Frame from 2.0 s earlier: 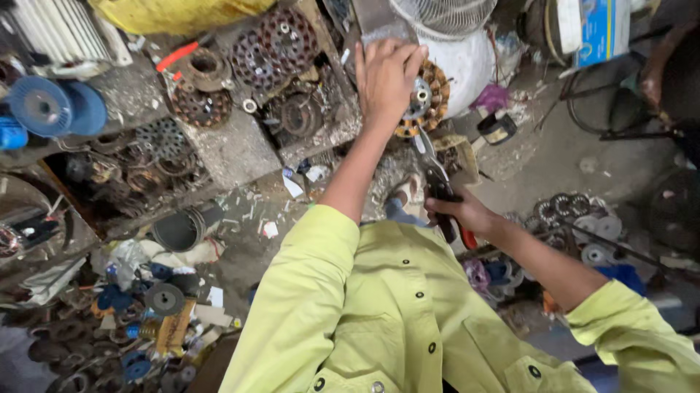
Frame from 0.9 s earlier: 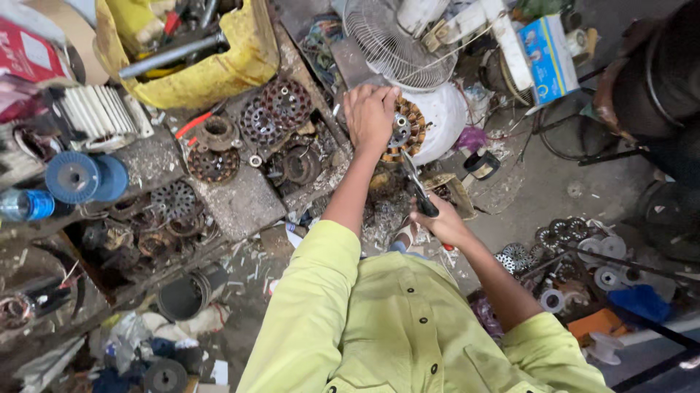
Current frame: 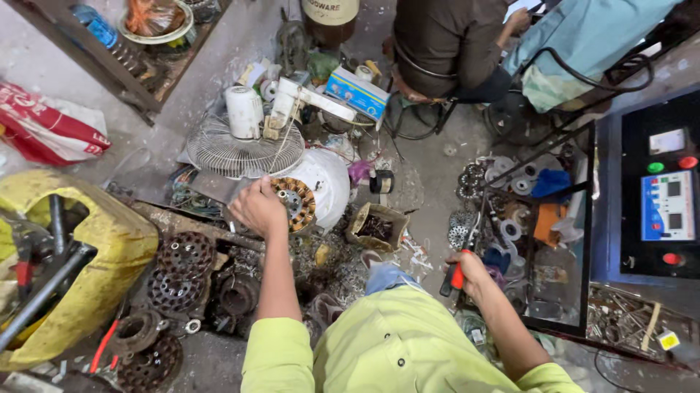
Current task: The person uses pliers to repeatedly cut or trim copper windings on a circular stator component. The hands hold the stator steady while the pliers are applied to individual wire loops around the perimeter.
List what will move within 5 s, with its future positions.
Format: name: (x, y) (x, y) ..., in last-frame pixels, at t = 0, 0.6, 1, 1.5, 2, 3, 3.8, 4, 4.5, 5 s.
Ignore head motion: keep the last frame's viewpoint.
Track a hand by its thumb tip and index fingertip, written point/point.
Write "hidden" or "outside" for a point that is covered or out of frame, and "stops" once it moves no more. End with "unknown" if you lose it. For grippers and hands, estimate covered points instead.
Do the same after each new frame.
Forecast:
cutting pliers with red and black handles: (460, 260) (400, 224) (365, 227) (364, 203) (361, 212) (361, 211) (363, 205) (363, 190) (358, 209) (411, 200)
right hand: (444, 254)/(445, 250) (402, 245)/(399, 241) (368, 242)/(365, 233) (363, 210)/(373, 216) (366, 222)/(377, 224) (377, 222)/(380, 215) (373, 220)/(372, 205) (367, 208)/(370, 204) (363, 224)/(360, 213) (402, 212)/(402, 207)

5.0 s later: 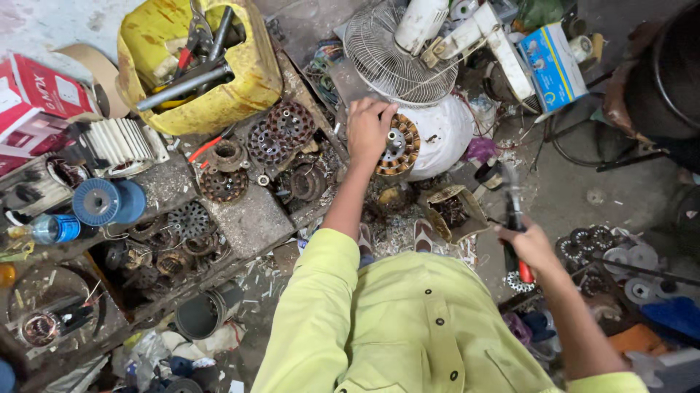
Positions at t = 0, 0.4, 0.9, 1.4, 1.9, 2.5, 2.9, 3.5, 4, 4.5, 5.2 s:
round stator with copper windings: (392, 144) (393, 145) (395, 146) (395, 148) (392, 155) (404, 153) (404, 153) (402, 151) (401, 148) (392, 145) (393, 146)
cutting pliers with red and black handles: (515, 224) (506, 222) (440, 230) (436, 222) (430, 229) (442, 229) (446, 229) (444, 225) (436, 219) (415, 203) (469, 238)
left hand: (396, 105)/(389, 107) (385, 109)/(377, 111) (397, 110)/(391, 111) (398, 113)/(391, 115) (396, 119)/(389, 118) (409, 116)/(399, 118) (408, 115)/(399, 118) (410, 112)/(401, 115) (407, 108)/(399, 109) (396, 112)/(390, 108) (393, 116)/(391, 113)
right hand: (495, 228)/(500, 223) (484, 229)/(492, 225) (432, 244)/(422, 233) (430, 233)/(422, 231) (420, 245)/(424, 245) (433, 247)/(435, 247) (433, 248)/(436, 247) (433, 241)/(433, 239) (423, 227)/(436, 220) (407, 220)/(419, 203) (460, 259)/(464, 234)

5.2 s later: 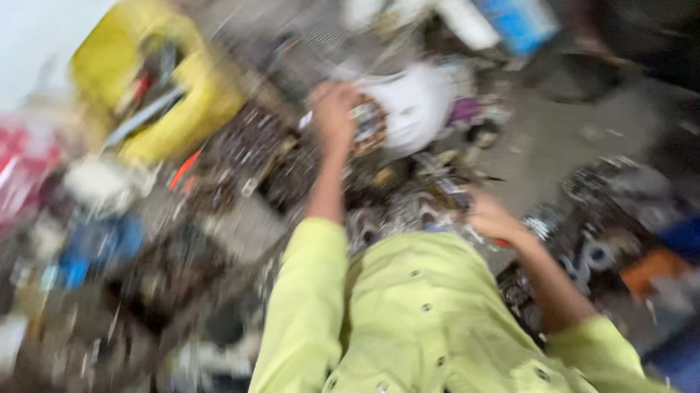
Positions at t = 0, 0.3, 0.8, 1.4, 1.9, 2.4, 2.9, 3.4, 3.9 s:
round stator with copper windings: (361, 123) (365, 120) (364, 121) (361, 128) (363, 128) (373, 121) stops
cutting pliers with red and black handles: (456, 196) (455, 192) (435, 178) (430, 173) (434, 174) (437, 176) (441, 179) (449, 175) (436, 174)
left hand: (353, 93)/(352, 91) (361, 81)/(354, 84) (361, 81)/(354, 85) (360, 88)/(353, 92) (360, 86)/(353, 90) (370, 81)/(365, 88) (377, 83)/(372, 84) (373, 80)/(366, 86) (374, 78)/(371, 83)
right hand: (451, 218)/(451, 194) (443, 213)/(451, 202) (422, 193)/(431, 193) (423, 182)/(428, 190) (422, 190)/(433, 195) (432, 193)/(443, 195) (435, 194)/(440, 185) (439, 193)/(446, 199) (433, 192)/(440, 172)

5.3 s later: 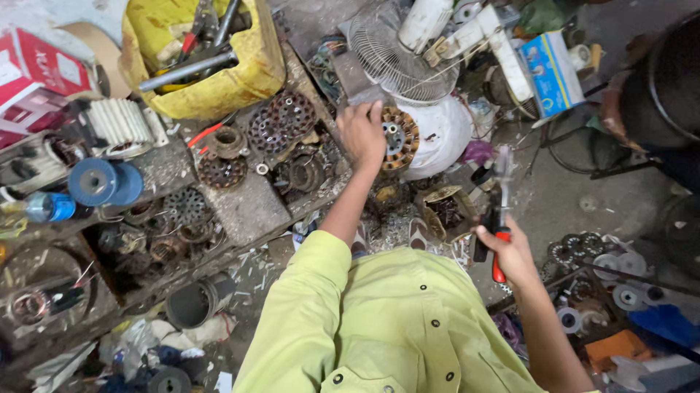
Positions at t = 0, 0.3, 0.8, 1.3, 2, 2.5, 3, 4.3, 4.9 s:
cutting pliers with red and black handles: (497, 215) (441, 222) (429, 222) (426, 215) (430, 212) (425, 203) (429, 203) (446, 201) (452, 189)
left hand: (380, 102)/(371, 105) (394, 104)/(387, 103) (392, 106)/(385, 106) (393, 105)/(385, 105) (392, 98)/(385, 100) (385, 93)/(378, 94) stops
right hand: (480, 228)/(482, 215) (435, 240)/(432, 235) (422, 236)/(416, 236) (414, 228)/(415, 227) (420, 228)/(417, 224) (411, 210)/(424, 203) (419, 217)/(430, 217) (430, 213)/(439, 215) (440, 203)/(436, 208)

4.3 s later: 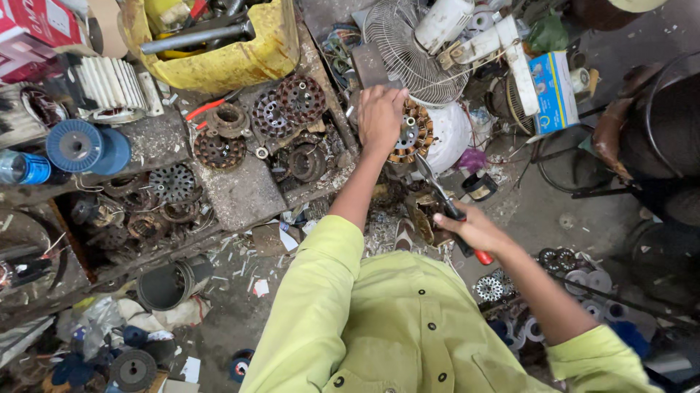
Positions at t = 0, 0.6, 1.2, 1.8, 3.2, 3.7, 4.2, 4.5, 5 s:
round stator with copper windings: (405, 131) (404, 133) (407, 138) (414, 141) (384, 137) (372, 136) (391, 148) (397, 150) (400, 151)
cutting pliers with red and black handles: (450, 209) (458, 197) (452, 204) (448, 212) (486, 247) (474, 262) (463, 238) (435, 242) (426, 238)
left hand: (407, 88)/(399, 92) (406, 93)/(399, 96) (408, 96)/(401, 100) (416, 103)/(409, 105) (392, 99)/(384, 100) (372, 97)/(363, 102) (395, 105)/(391, 105) (405, 112)/(396, 110) (409, 112)/(400, 111)
right hand: (433, 218)/(440, 221) (445, 210)/(439, 214) (442, 218)/(445, 219) (439, 223)/(451, 225) (467, 242)/(475, 246) (455, 259)/(465, 260) (438, 242)/(444, 231) (423, 252)/(414, 241) (413, 245)/(403, 239)

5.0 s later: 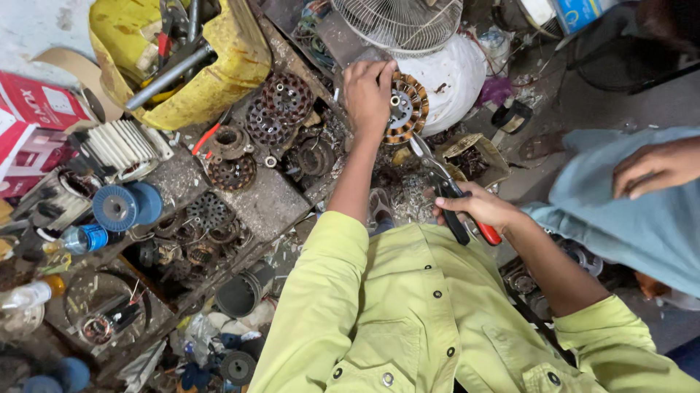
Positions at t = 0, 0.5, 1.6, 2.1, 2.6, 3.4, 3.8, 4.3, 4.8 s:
cutting pliers with red and black handles: (451, 190) (454, 186) (441, 183) (455, 176) (452, 175) (451, 176) (472, 176) (471, 163) (480, 156)
left hand: (395, 64)/(386, 65) (403, 65)/(391, 68) (404, 67)/(394, 71) (407, 60)/(396, 64) (405, 53)/(394, 58) (403, 53)/(391, 60) (404, 58)/(390, 64) stops
right hand: (438, 201)/(428, 198) (442, 202)/(443, 197) (428, 195)/(438, 179) (440, 185)/(448, 176) (439, 190)/(438, 181) (441, 196)/(433, 185) (457, 195)/(460, 171) (461, 173)/(455, 181) (466, 174)/(476, 186)

